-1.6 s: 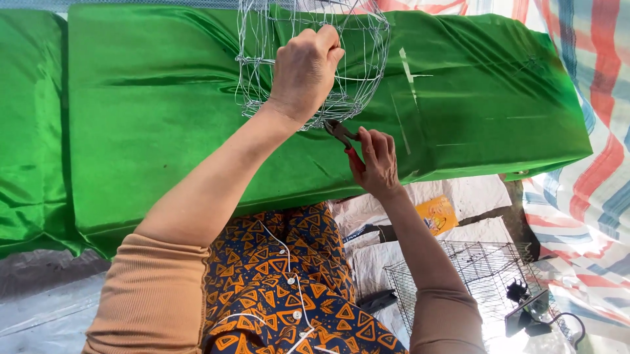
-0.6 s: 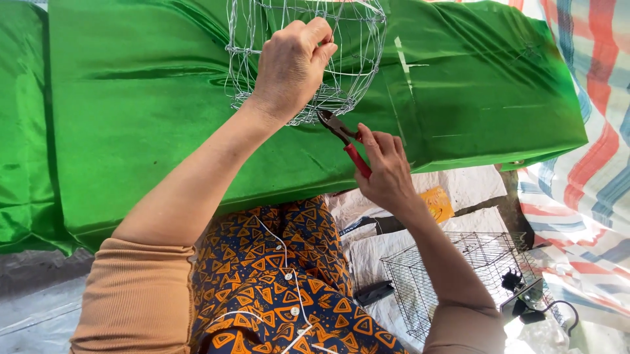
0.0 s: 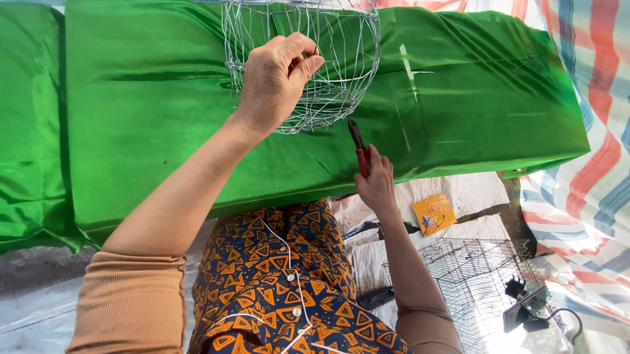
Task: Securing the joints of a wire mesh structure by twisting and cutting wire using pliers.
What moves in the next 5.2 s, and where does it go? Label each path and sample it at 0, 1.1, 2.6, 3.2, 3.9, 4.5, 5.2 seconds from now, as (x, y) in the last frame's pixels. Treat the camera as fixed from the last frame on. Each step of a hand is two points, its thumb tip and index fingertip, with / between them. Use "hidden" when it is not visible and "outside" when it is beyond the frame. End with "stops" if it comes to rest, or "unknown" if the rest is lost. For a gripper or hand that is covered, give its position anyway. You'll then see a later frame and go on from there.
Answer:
silver wire mesh frame: (300, 57) (227, 45) (242, 47) (238, 45) (240, 53) stops
red-handled pliers: (361, 153) (300, 94) (333, 74) (342, 96) (317, 173) (322, 169) (332, 166)
left hand: (322, 61)/(315, 62) (197, 35)/(191, 49) (288, 86)/(289, 88) (278, 86)/(280, 90) (295, 107)/(288, 109) (298, 122)/(301, 121) (301, 128)/(298, 127)
right hand: (360, 175)/(371, 147) (278, 107)/(284, 92) (313, 90)/(326, 68) (328, 111)/(331, 91) (324, 177)/(297, 166) (326, 172)/(304, 158) (327, 168)/(321, 153)

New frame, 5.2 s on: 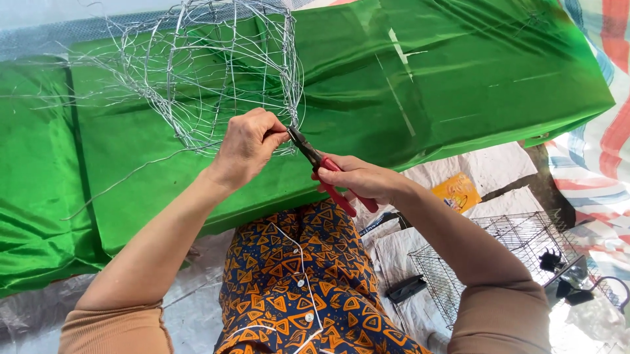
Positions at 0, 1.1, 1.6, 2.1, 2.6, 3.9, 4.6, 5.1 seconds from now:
silver wire mesh frame: (219, 74) (217, 76) (218, 74) (218, 76) (217, 78) (209, 77) stops
red-handled pliers: (325, 167) (328, 177) (327, 168) (324, 165) (329, 171) (298, 160) stops
left hand: (288, 135)/(284, 134) (289, 135)/(284, 136) (289, 137)/(285, 135) (290, 139)/(276, 134) (287, 134)/(270, 140) (260, 130)/(259, 136) (266, 135)/(260, 127) (255, 130)/(261, 132)
right hand: (319, 170)/(313, 156) (348, 204)/(323, 181) (338, 193)/(321, 170) (333, 191)/(318, 167) (335, 192)/(326, 183) (306, 188)/(293, 162) (309, 186)/(311, 175) (311, 192)/(311, 178)

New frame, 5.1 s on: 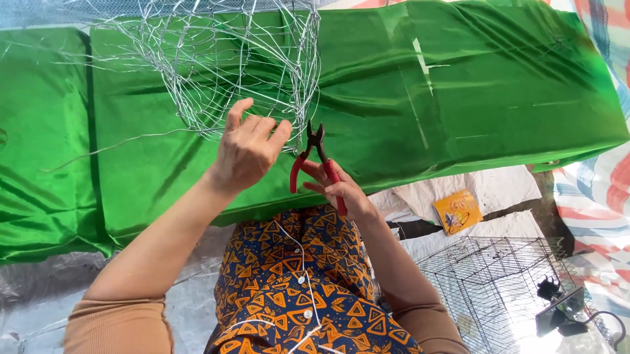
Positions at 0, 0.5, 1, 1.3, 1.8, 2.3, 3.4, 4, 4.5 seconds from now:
red-handled pliers: (315, 161) (313, 170) (328, 173) (327, 174) (326, 170) (331, 170) (339, 167) (336, 174) (324, 174)
left hand: (280, 123)/(285, 126) (286, 123)/(292, 122) (295, 122)/(294, 116) (296, 127)/(301, 122) (297, 129)/(296, 132) (293, 133)/(295, 138) (301, 136)/(300, 139) (300, 138)/(297, 145) (301, 143)/(296, 142)
right hand: (325, 192)/(326, 177) (332, 196)/(329, 184) (348, 197)/(346, 188) (343, 198)/(340, 188) (338, 197)/(331, 185) (341, 196)/(336, 188) (339, 182)/(344, 185) (346, 195)/(347, 195) (326, 192)/(332, 194)

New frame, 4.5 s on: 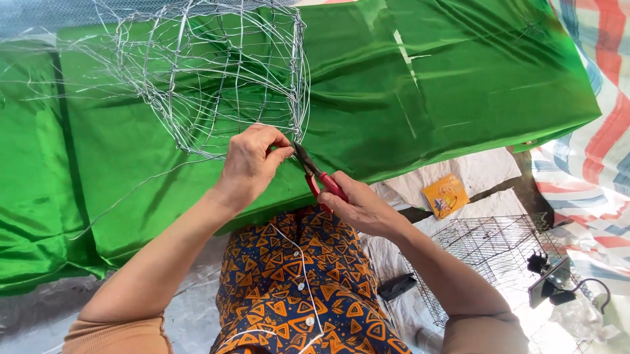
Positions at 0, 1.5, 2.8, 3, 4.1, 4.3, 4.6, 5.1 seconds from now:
silver wire mesh frame: (219, 79) (226, 80) stops
red-handled pliers: (317, 177) (309, 180) (330, 179) (329, 178) (323, 181) (322, 182) (326, 176) (316, 182)
left hand: (292, 148)/(287, 148) (297, 153)/(282, 155) (294, 154)/(285, 152) (292, 156)/(287, 152) (287, 152)/(287, 152) (289, 152)/(289, 147) (292, 153)/(292, 135) (282, 149)/(288, 132)
right hand: (322, 195)/(327, 197) (318, 207)/(295, 185) (331, 199)/(317, 166) (332, 197)/(318, 175) (318, 199)/(309, 172) (320, 210)/(308, 176) (331, 196)/(317, 165) (314, 197)/(308, 168)

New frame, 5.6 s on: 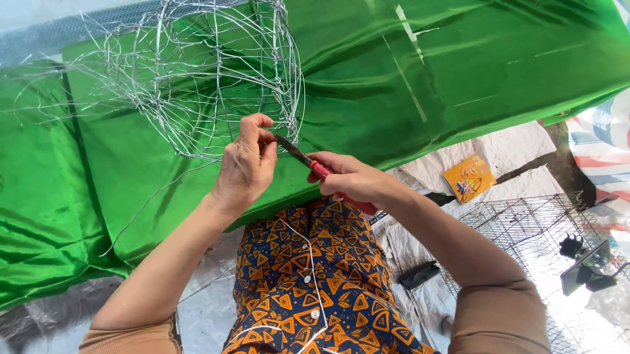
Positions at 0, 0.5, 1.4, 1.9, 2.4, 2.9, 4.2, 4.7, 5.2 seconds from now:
red-handled pliers: (317, 168) (322, 163) (326, 171) (333, 162) (328, 165) (324, 166) (321, 169) (330, 168) (332, 170)
left hand: (273, 145)/(271, 124) (274, 145)/(275, 128) (287, 152)/(283, 132) (289, 151)/(285, 140) (283, 144)/(281, 137) (283, 140)/(281, 133) (275, 139)/(277, 138) (272, 142)/(277, 143) (270, 145)/(281, 145)
right hand: (320, 191)/(301, 160) (336, 182)/(325, 166) (327, 188)/(325, 186) (330, 181)/(335, 182) (327, 179)/(332, 185) (321, 175)/(325, 183) (322, 183)/(314, 148) (334, 188)/(319, 178) (340, 190)/(326, 155)

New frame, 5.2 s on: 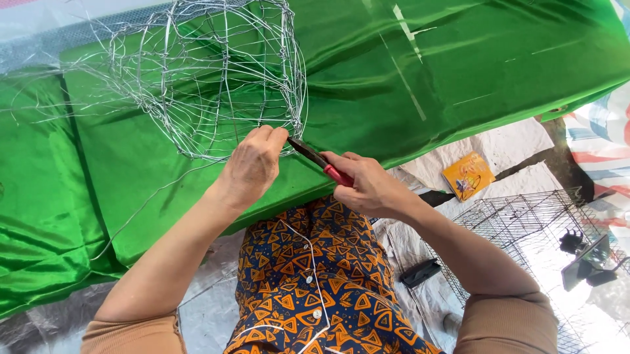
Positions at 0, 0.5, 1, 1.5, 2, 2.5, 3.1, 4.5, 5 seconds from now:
silver wire mesh frame: (214, 77) (214, 77) (216, 80) (215, 82) (216, 84) (235, 80) (226, 76) (221, 75) (226, 71)
red-handled pliers: (331, 170) (336, 165) (352, 157) (356, 136) (352, 130) (345, 124) (341, 154) (325, 171) (334, 142)
left hand: (269, 146)/(280, 146) (269, 152)/(287, 147) (272, 155)/(291, 152) (272, 156)/(292, 152) (270, 159)/(292, 153) (276, 165)/(297, 162) (262, 157)/(284, 161) (268, 150)/(274, 150) (269, 132)/(270, 135)
right hand: (339, 190)/(324, 155) (346, 185)/(328, 145) (350, 164)/(333, 141) (359, 136)/(340, 131) (356, 130)/(332, 132) (342, 130)/(328, 135) (349, 160)/(318, 142) (334, 184)/(308, 165) (349, 155)/(326, 132)

